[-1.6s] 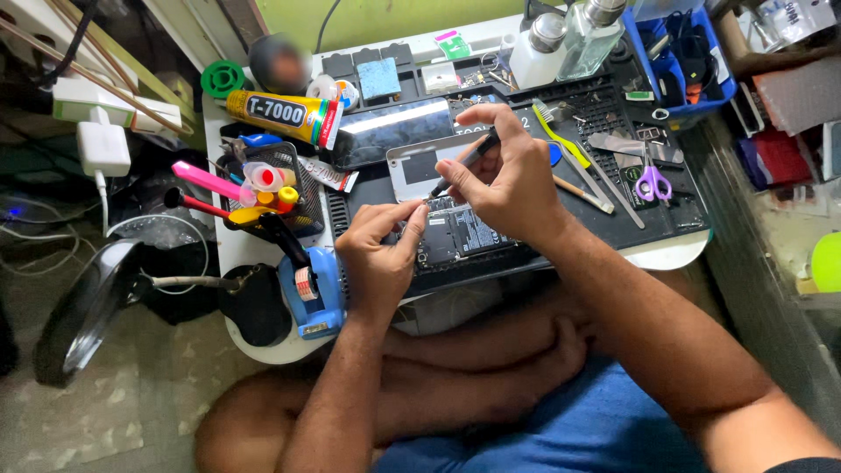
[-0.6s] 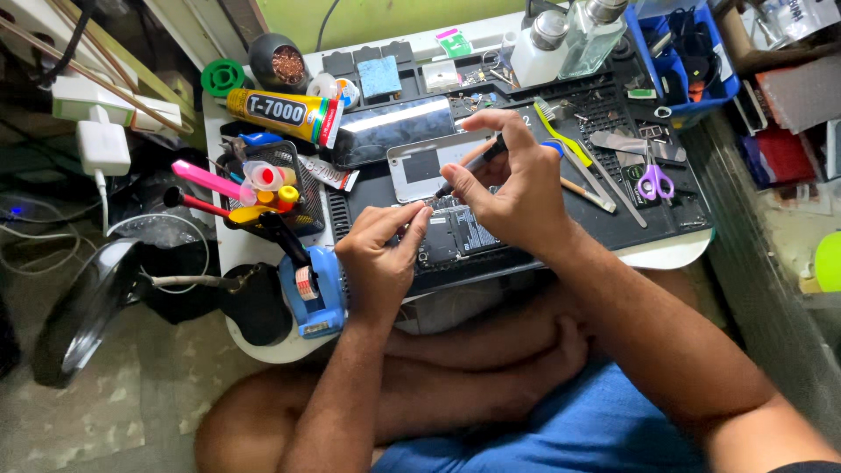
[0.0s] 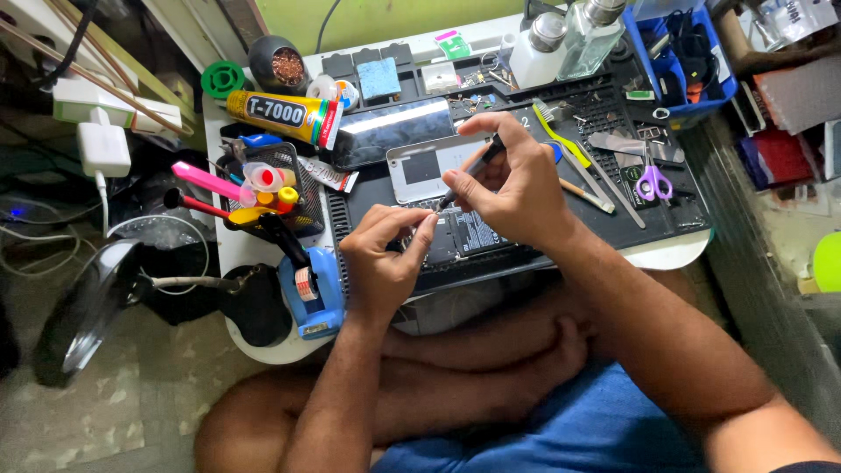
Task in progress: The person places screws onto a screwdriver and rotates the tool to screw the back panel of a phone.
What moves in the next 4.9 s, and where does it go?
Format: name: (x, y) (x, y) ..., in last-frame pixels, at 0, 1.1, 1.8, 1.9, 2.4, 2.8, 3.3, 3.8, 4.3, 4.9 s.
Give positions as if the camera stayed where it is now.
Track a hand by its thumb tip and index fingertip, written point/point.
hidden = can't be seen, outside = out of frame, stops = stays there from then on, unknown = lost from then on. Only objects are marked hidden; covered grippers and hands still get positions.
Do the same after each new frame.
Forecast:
black precision screwdriver: (470, 171) (482, 166) (487, 169) (487, 167) (487, 168) (485, 171) (484, 170) (464, 184) (432, 186) (409, 192)
left hand: (436, 216)/(433, 213) (431, 214)/(431, 209) (435, 213)/(435, 209) (434, 214)/(436, 209) (436, 215)/(438, 210) (436, 217)/(438, 212) (437, 217)/(439, 212) (396, 200)/(399, 191) (392, 198)/(393, 190) (388, 196)/(389, 189)
right hand: (448, 170)/(462, 132) (456, 170)/(472, 129) (466, 167)/(484, 128) (465, 167)/(483, 129) (462, 179)/(476, 128) (459, 171)/(477, 130) (460, 185)/(473, 127) (444, 198)/(442, 152) (415, 197)/(403, 154) (408, 203)/(378, 160)

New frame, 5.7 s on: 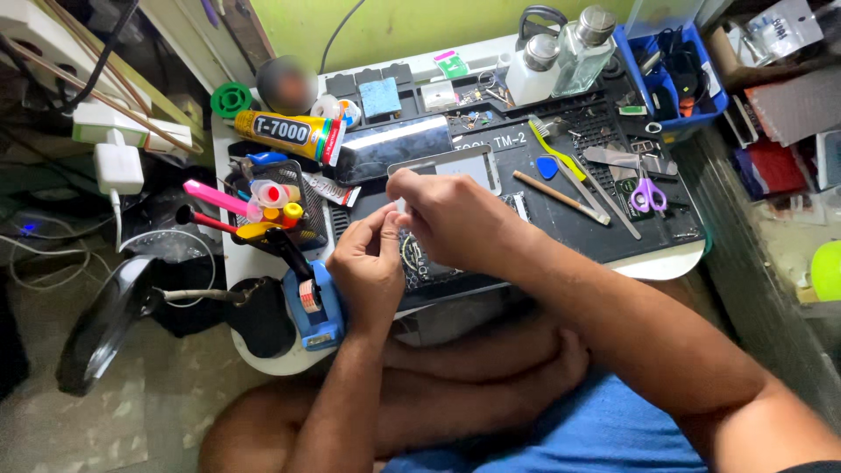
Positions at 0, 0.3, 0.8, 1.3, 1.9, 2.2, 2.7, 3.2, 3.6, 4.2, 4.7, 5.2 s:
left hand: (393, 208)/(394, 202) (397, 210)/(396, 204) (395, 210)/(393, 203) (398, 210)/(395, 204) (397, 212)/(394, 205) (397, 211)/(394, 204) (392, 211)/(394, 205) (391, 212)/(395, 205) (395, 212)/(396, 204) (400, 212)/(396, 207) (427, 221)/(417, 215) (430, 227)/(419, 218)
right hand: (406, 222)/(386, 195) (405, 212)/(396, 188) (408, 214)/(399, 189) (404, 211)/(400, 192) (406, 217)/(381, 177) (410, 218)/(386, 183) (406, 221)/(385, 199) (408, 220)/(386, 196) (407, 219)/(398, 196) (411, 219)/(391, 190) (466, 197)/(485, 169) (467, 205)/(488, 176)

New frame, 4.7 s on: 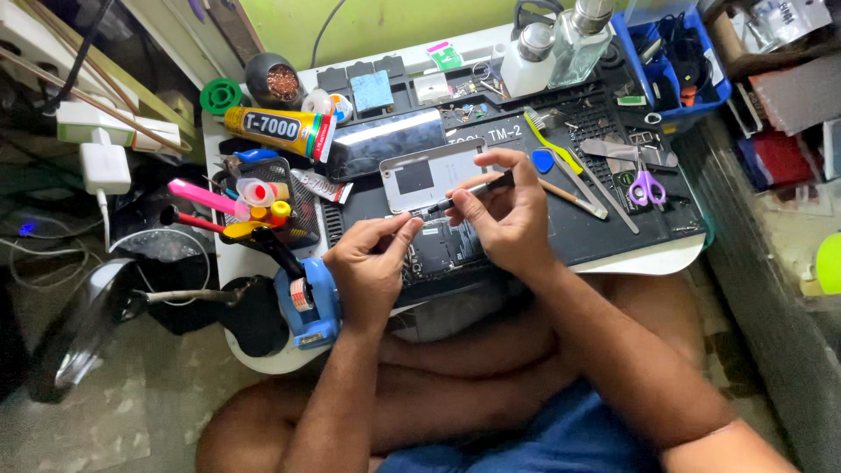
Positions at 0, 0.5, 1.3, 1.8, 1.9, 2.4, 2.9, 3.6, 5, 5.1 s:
black precision screwdriver: (470, 193) (473, 199) (473, 202) (471, 221) (462, 232) (452, 235) (438, 255) hidden hidden hidden
left hand: (418, 218)/(408, 212) (422, 224)/(411, 215) (420, 223)/(410, 217) (410, 218)/(402, 210) (411, 217)/(400, 210) (410, 216)/(399, 211) (408, 216)/(401, 211) (414, 233)/(417, 226) stops
right hand: (458, 193)/(477, 164) (459, 201)/(480, 171) (458, 202)/(478, 173) (458, 217)/(479, 183) (446, 235)/(458, 195) (435, 249)/(428, 214) (422, 256)/(405, 229) (410, 274)/(401, 257) (411, 267)/(400, 243) (409, 269)/(399, 248)

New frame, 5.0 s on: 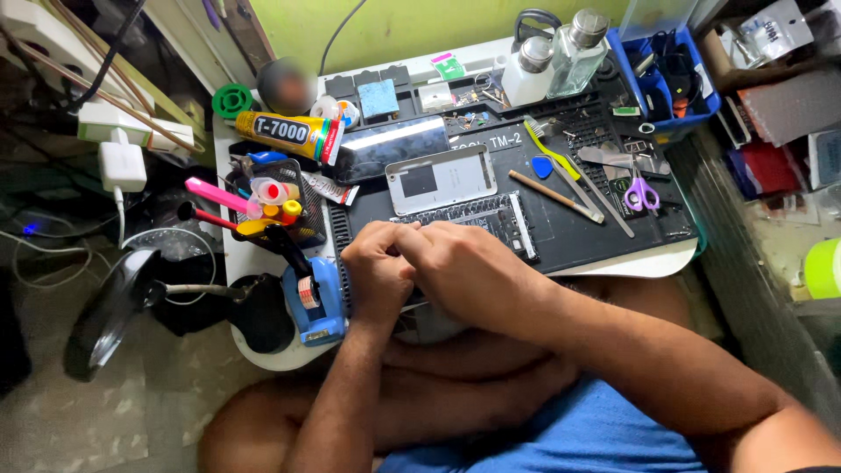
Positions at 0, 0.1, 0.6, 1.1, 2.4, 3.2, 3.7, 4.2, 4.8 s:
black precision screwdriver: hidden hidden hidden hidden (469, 203) (470, 204) (474, 203) (472, 211) (453, 221)
left hand: (428, 232)/(417, 233) (419, 228)/(417, 229) (429, 263)/(419, 226) (423, 232)/(418, 228) (428, 228)/(418, 225) (429, 231)/(416, 227) (438, 240)/(419, 209) (431, 236)/(423, 213) (431, 236)/(423, 215)
right hand: (414, 265)/(404, 241) (412, 267)/(403, 246) (405, 272)/(399, 257) (408, 269)/(406, 255) (456, 200)/(473, 171) (461, 201)/(475, 173) (462, 203)/(479, 168) (458, 218)/(451, 181) (444, 227)/(424, 198)

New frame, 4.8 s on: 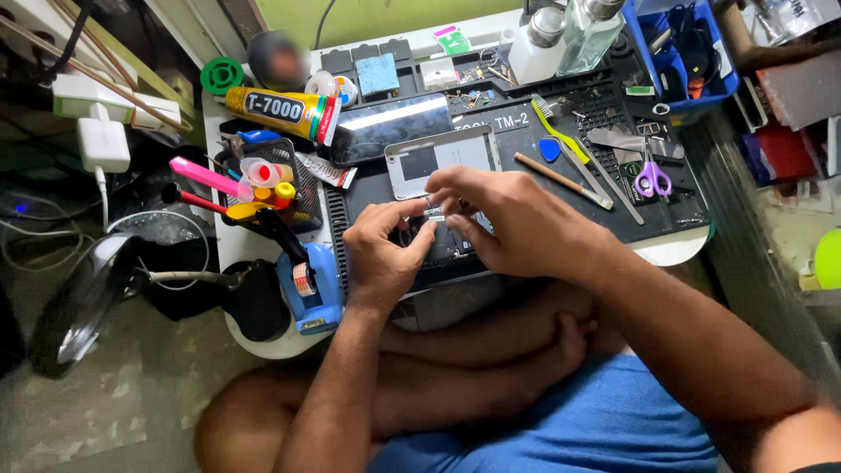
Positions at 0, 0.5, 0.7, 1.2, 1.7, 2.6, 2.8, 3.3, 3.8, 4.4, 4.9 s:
black precision screwdriver: (459, 206) (452, 205) (454, 205) (467, 199) (479, 194) (549, 183) (546, 185) (543, 184) (544, 168) (484, 190) (453, 160)
wooden-handled brush: (562, 180) (562, 180) (562, 180) (562, 180) (562, 180) (571, 136) (566, 139) (558, 139) (563, 138) (580, 172) (580, 172)
left hand: (434, 222)/(426, 200) (435, 222)/(428, 202) (437, 218)/(428, 202) (436, 214)/(429, 202) (435, 220)/(430, 204) (435, 216)/(438, 203) (437, 217)/(434, 198) (443, 217)/(433, 203) (408, 214)/(415, 203) (424, 186)/(424, 179) (378, 182)/(384, 179)
right hand: (449, 213)/(428, 181) (449, 221)/(425, 182) (448, 213)/(440, 186) (444, 214)/(442, 194) (458, 205)/(469, 185) (527, 167)/(530, 171) (528, 175)/(526, 174) (526, 178)/(526, 175) (540, 168)/(549, 159) (454, 195)/(459, 192) (437, 156)/(437, 153)

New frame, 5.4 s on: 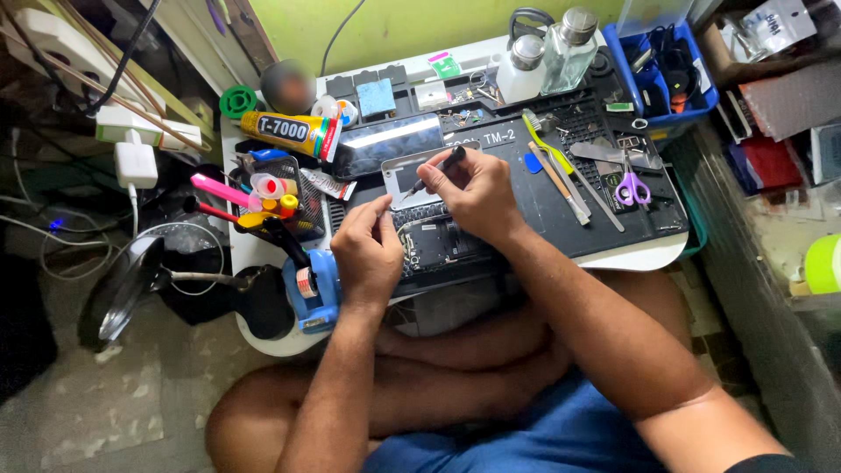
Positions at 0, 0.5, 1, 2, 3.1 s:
black precision screwdriver: (434, 175) (451, 171) (463, 167) (459, 175) (460, 173)
left hand: (384, 211)/(391, 196) (412, 202)/(409, 199) (415, 204)/(413, 206) stops
right hand: (421, 171)/(425, 172) (438, 164)/(442, 165) (451, 158)/(455, 161) (446, 167)/(449, 169) (447, 163)/(448, 163)

